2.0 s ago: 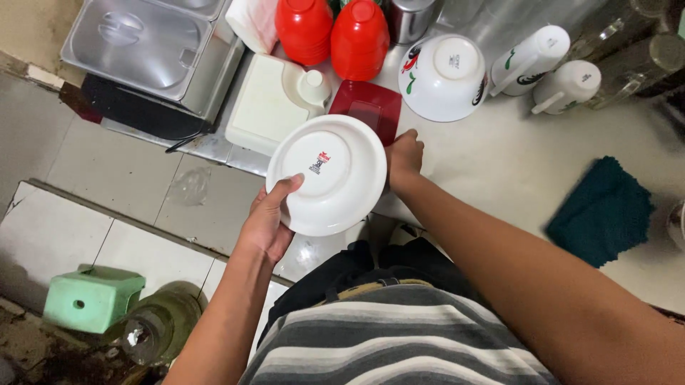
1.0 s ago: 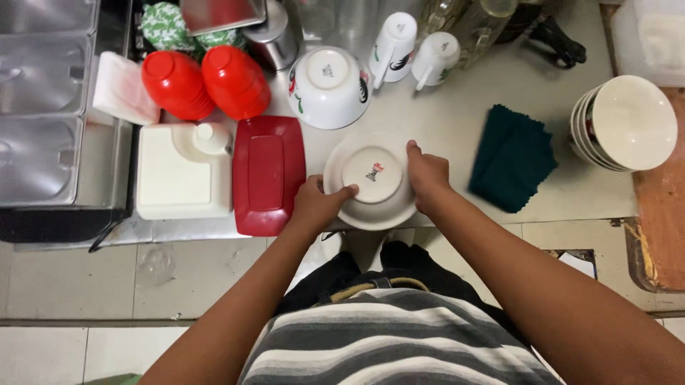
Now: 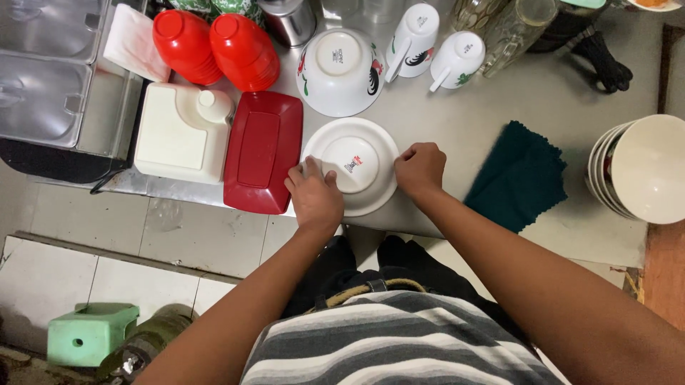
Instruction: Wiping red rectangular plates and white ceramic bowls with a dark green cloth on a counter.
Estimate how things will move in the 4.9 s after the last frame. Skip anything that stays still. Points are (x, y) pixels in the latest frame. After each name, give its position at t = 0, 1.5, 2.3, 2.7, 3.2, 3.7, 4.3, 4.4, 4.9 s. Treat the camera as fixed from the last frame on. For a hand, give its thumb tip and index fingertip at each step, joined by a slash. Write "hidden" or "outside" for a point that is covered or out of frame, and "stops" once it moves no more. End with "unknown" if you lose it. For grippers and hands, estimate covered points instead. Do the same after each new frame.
dark green cloth: (518, 178) (550, 145) (553, 136) outside outside outside (581, 97) (535, 109) (405, 145)
white rooster-pattern bowl: (654, 168) (654, 168) (654, 168) (654, 168) (657, 158) (679, 130) (560, 106) (520, 113) (417, 143)
left hand: (332, 174)/(308, 159) (490, 183)/(475, 180) (548, 128)/(530, 141) (659, 130)/(605, 124) (628, 141)/(632, 118) (675, 104)/(647, 88) (525, 79)/(530, 79) (482, 86)/(483, 82) (371, 123)/(393, 124)
right hand: (401, 158)/(402, 161) (532, 173)/(540, 172) (573, 148)/(565, 141) outside outside outside (544, 161)/(597, 102) (494, 211)/(524, 123) (406, 196)/(405, 160)

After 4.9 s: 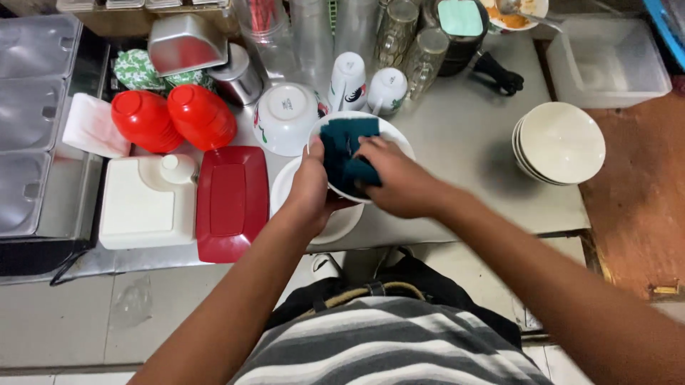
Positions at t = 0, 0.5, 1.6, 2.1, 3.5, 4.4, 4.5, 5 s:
dark green cloth: (349, 153) (315, 168) (314, 169) (326, 168) (311, 200) (399, 67) (318, 83) (315, 191)
white rooster-pattern bowl: (362, 156) (316, 178) (324, 163) (338, 170) (317, 168) (291, 180) (300, 181) (309, 184)
left hand: (316, 141)/(337, 143) (283, 153)/(300, 150) (275, 139)/(303, 142) (297, 141)/(317, 140) (273, 152)/(296, 145) (244, 155)/(282, 156) (254, 154)/(286, 154) (274, 161)/(288, 159)
right hand: (359, 198)/(352, 166) (313, 202)/(310, 175) (319, 193)/(309, 174) (319, 202)/(321, 189) (346, 229)/(307, 153) (390, 98)/(398, 48) (350, 143)/(313, 90) (316, 214)/(307, 193)

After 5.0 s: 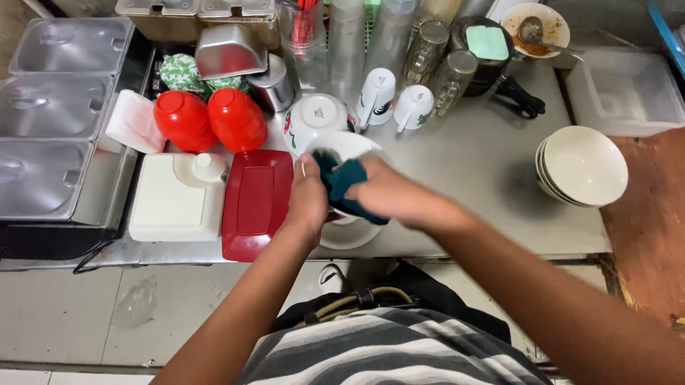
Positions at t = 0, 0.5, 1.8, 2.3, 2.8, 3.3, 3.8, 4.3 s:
dark green cloth: (347, 185) (363, 163) (414, 96) (442, 102) (469, 116) (459, 119) (456, 109) (460, 97)
white rooster-pattern bowl: (348, 173) (354, 180) (411, 158) (427, 154) (425, 147) (423, 138) (420, 140) (424, 132)
left hand: (308, 155)/(319, 155) (315, 147)/(346, 166) (389, 118)/(402, 125) (409, 112)/(422, 124) (404, 110)/(417, 122) (412, 104)/(422, 118) (414, 110)/(422, 122) (415, 94)/(423, 108)
right hand: (348, 206)/(338, 187) (357, 190)/(353, 161) (421, 113)/(415, 88) (443, 112)/(441, 108) (450, 107)/(443, 114) (450, 110)/(442, 114) (448, 100)/(440, 107) (453, 90)/(444, 95)

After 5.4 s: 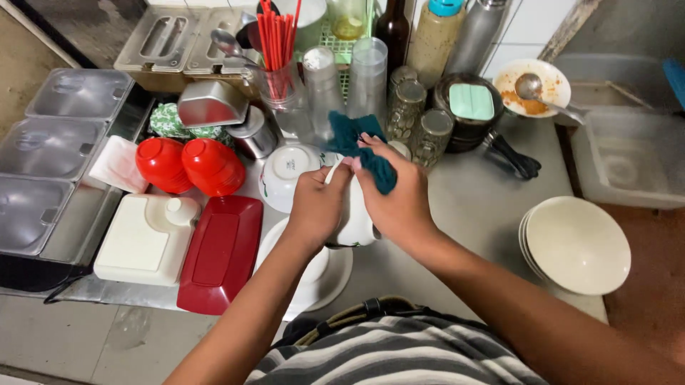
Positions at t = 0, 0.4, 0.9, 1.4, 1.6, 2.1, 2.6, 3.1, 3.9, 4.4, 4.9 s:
dark green cloth: (362, 147) (355, 152) (344, 154) (313, 162) (314, 172) (312, 171) (335, 159) (369, 168) (355, 151) (384, 166) (400, 181)
white rooster-pattern bowl: (354, 205) (353, 213) (329, 190) (330, 195) (337, 192) (342, 220) (343, 220) (346, 220) (348, 213) (344, 210) (350, 211)
left hand: (349, 165)/(359, 186) (336, 170)/(352, 182) (296, 171)/(323, 160) (306, 163)/(318, 153) (298, 158)/(316, 152) (308, 175)/(327, 174) (311, 174)/(334, 183) (327, 171)/(347, 193) (324, 163)/(346, 181) (325, 162)/(344, 186) (336, 169)/(351, 195)
right hand: (367, 157)/(371, 154) (367, 153)/(367, 146) (349, 187)/(347, 152) (328, 201)/(313, 169) (329, 215)/(313, 178) (321, 198)/(313, 175) (341, 163)/(342, 155) (356, 164)/(354, 168) (352, 162)/(361, 141) (367, 166)/(365, 161) (376, 170)/(370, 171)

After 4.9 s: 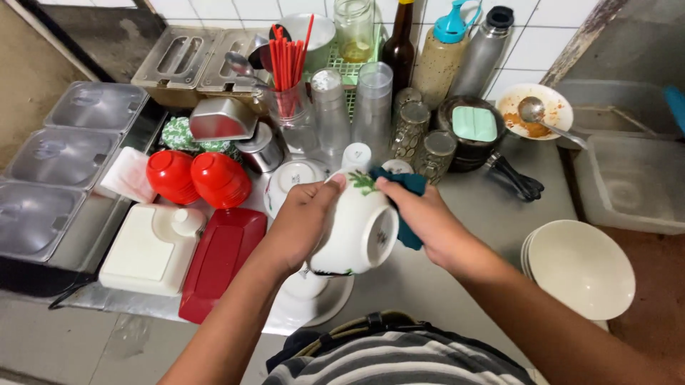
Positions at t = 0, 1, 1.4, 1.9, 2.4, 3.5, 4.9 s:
dark green cloth: (405, 194) (396, 204) (392, 214) (375, 210) (367, 226) (353, 234) (419, 190)
white rooster-pattern bowl: (354, 221) (342, 235) (327, 237) (327, 241) (314, 251) (310, 257) (362, 205)
left hand: (342, 179)/(356, 205) (322, 192)/(341, 213) (282, 195)/(315, 198) (296, 193)/(312, 211) (272, 198)/(292, 216) (284, 210)/(293, 229) (320, 172)/(352, 174)
right hand: (381, 181)/(375, 182) (376, 189)/(367, 194) (373, 183)/(354, 185) (355, 184)/(349, 189) (342, 200)/(340, 202) (342, 214)/(332, 217) (395, 160)/(383, 166)

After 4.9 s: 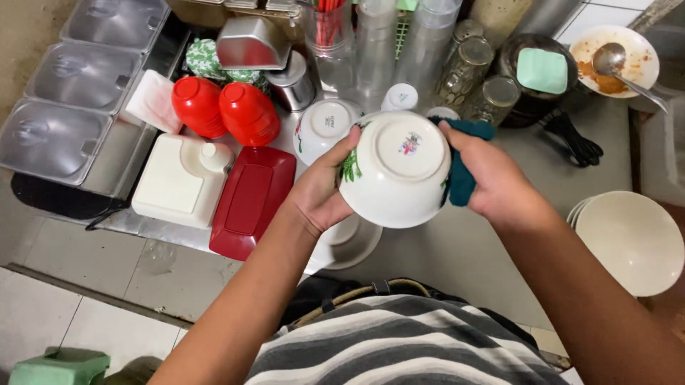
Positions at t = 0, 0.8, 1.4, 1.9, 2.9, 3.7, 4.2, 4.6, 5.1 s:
dark green cloth: (462, 156) (392, 113) (374, 143) (360, 125) (366, 139) (369, 147) (317, 170) (336, 154) (346, 179)
white rooster-pattern bowl: (396, 169) (388, 163) (351, 166) (338, 173) (334, 157) (317, 174) (297, 184) (286, 193) (284, 208)
left hand: (353, 129)/(390, 133) (363, 125)/(385, 121) (313, 129)/(345, 132) (317, 139)/(338, 143) (288, 139)/(313, 130) (266, 141)/(307, 138) (270, 151)/(299, 154) (284, 172)/(307, 179) (267, 184)/(293, 191)
right hand: (440, 120)/(424, 125) (382, 131)/(388, 103) (365, 159)/(377, 140) (342, 130)/(353, 120) (350, 151)/(361, 130) (359, 147)/(376, 128) (296, 175)/(313, 166) (322, 144)/(333, 139) (331, 155)/(335, 149)

